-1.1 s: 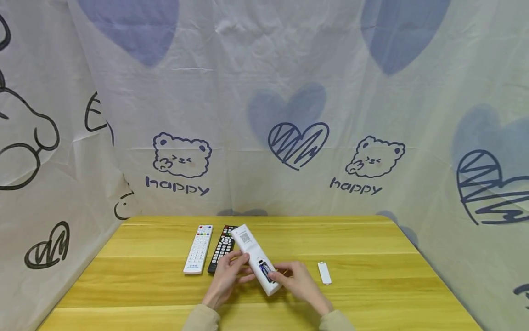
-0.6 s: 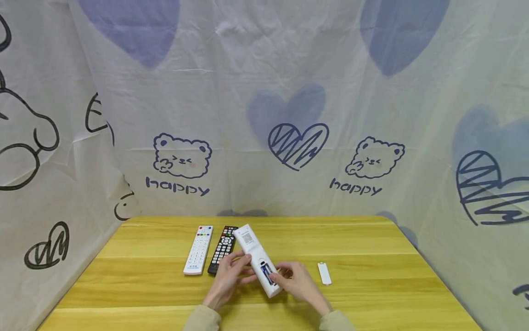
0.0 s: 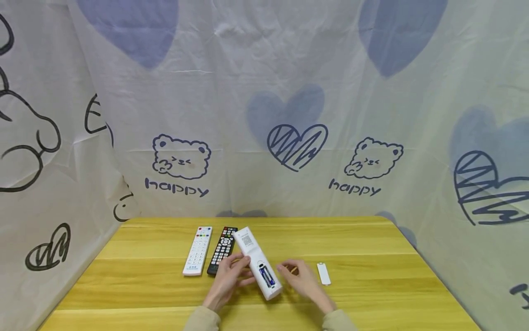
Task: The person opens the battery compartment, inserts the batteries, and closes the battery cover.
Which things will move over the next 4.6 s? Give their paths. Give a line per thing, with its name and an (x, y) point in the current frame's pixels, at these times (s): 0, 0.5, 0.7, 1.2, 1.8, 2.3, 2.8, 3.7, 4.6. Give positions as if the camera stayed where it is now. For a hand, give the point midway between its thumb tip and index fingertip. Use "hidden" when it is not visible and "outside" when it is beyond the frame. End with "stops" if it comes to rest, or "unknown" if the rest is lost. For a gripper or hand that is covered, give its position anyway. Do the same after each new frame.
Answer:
white remote control: (258, 263) (260, 265) (260, 264) (259, 264) (260, 265) (261, 266) (262, 266) (264, 269) (266, 270)
white battery cover: (324, 273) (321, 270) (319, 268) (318, 270) (317, 275) (292, 269) (274, 278) (272, 288) (273, 291)
left hand: (249, 251) (251, 252) (251, 252) (251, 253) (252, 253) (252, 253) (254, 254) (258, 257) (259, 257)
right hand: (275, 264) (309, 258) (315, 259) (315, 262) (310, 261) (289, 254) (273, 262) (268, 270) (267, 271)

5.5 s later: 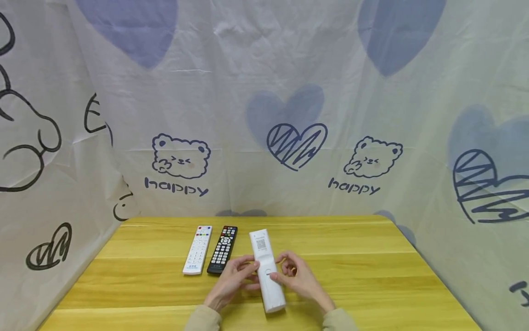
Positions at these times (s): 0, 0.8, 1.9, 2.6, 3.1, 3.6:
white remote control: (267, 269) (266, 270) (253, 259) (250, 249) (255, 240) (254, 240)
white battery cover: (273, 290) (271, 288) (262, 276) hidden hidden hidden
left hand: (260, 257) (258, 256) (245, 247) (249, 232) (254, 235) (255, 245)
right hand: (272, 263) (311, 259) (310, 260) (309, 258) (309, 254) (308, 253)

